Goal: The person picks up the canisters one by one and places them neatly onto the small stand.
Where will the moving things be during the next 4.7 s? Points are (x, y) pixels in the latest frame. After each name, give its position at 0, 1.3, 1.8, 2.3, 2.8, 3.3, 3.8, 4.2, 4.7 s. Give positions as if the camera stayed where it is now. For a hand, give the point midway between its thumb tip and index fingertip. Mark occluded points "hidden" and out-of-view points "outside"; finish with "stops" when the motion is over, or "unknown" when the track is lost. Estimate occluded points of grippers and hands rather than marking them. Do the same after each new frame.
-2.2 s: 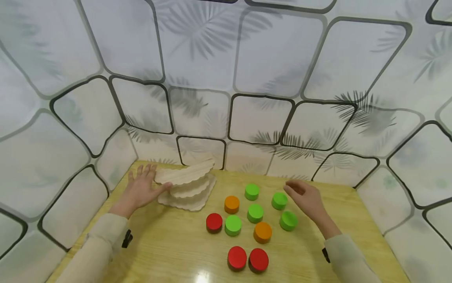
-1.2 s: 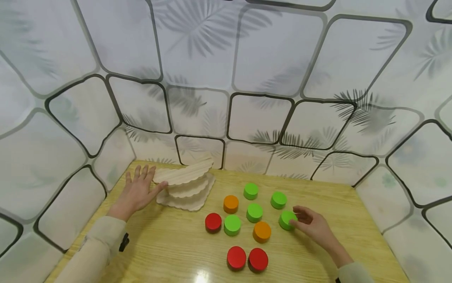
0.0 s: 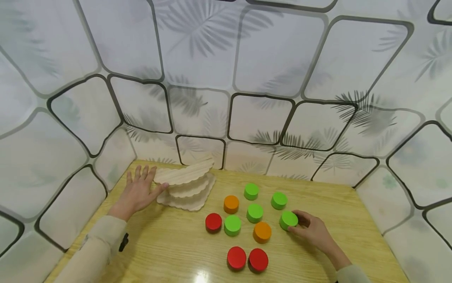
green round canister: (288, 220) (258, 193) (241, 184) (220, 178) (198, 177) (190, 174) (178, 173) (170, 171) (166, 170)
right hand: (289, 219) (258, 193) (240, 184) (218, 179) (197, 177) (188, 176) (177, 173) (168, 173) (164, 170)

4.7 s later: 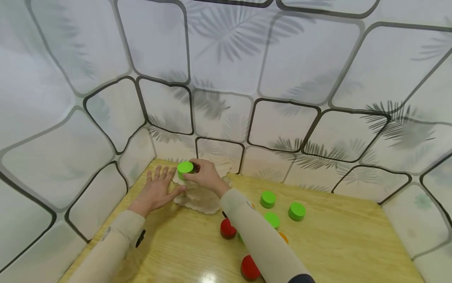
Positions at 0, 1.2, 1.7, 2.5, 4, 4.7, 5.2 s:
right hand: (183, 171) (196, 166) (214, 172) (243, 188) (275, 215) (273, 218) (272, 218)

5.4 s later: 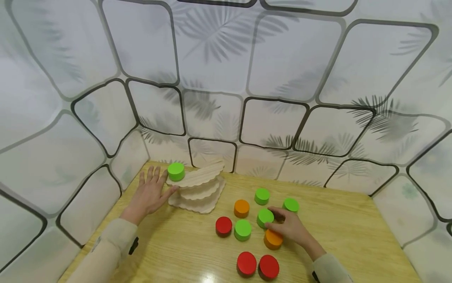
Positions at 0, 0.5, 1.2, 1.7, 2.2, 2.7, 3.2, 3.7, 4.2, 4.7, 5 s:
green round canister: (265, 219) (265, 217) (256, 206) (242, 194) (228, 186) (212, 179) (200, 174) (193, 173) stops
right hand: (265, 215) (264, 215) (255, 202) (240, 191) (227, 184) (210, 177) (199, 173) (191, 172) (190, 171) (190, 169) (199, 169)

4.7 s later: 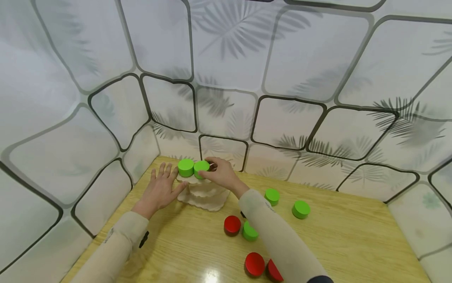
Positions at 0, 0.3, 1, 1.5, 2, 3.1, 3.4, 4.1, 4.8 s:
right hand: (201, 166) (210, 167) (243, 177) (263, 196) (276, 214) (283, 236) (283, 236) (283, 237) (281, 232)

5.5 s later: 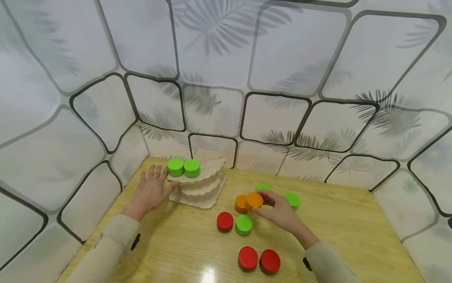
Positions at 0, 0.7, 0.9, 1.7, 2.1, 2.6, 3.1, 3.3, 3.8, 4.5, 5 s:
orange round canister: (254, 202) (235, 185) (230, 183) (213, 170) (211, 169) (209, 166) stops
right hand: (253, 200) (234, 184) (229, 181) (211, 171) (210, 168) (208, 166) (206, 165) (206, 164) (207, 163) (220, 166) (234, 175)

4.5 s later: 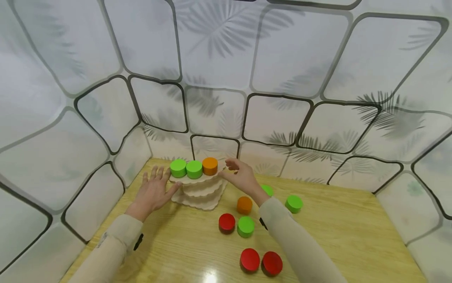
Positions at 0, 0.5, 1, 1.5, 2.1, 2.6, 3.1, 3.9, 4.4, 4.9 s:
orange round canister: (244, 205) (244, 205) (244, 205) (244, 205) (245, 205) (245, 205) (244, 204) (240, 191) (232, 174) (227, 164)
right hand: (222, 167) (236, 176) (241, 186) (245, 196) (244, 201) (245, 203) (245, 204) (241, 189) (233, 173) (228, 163)

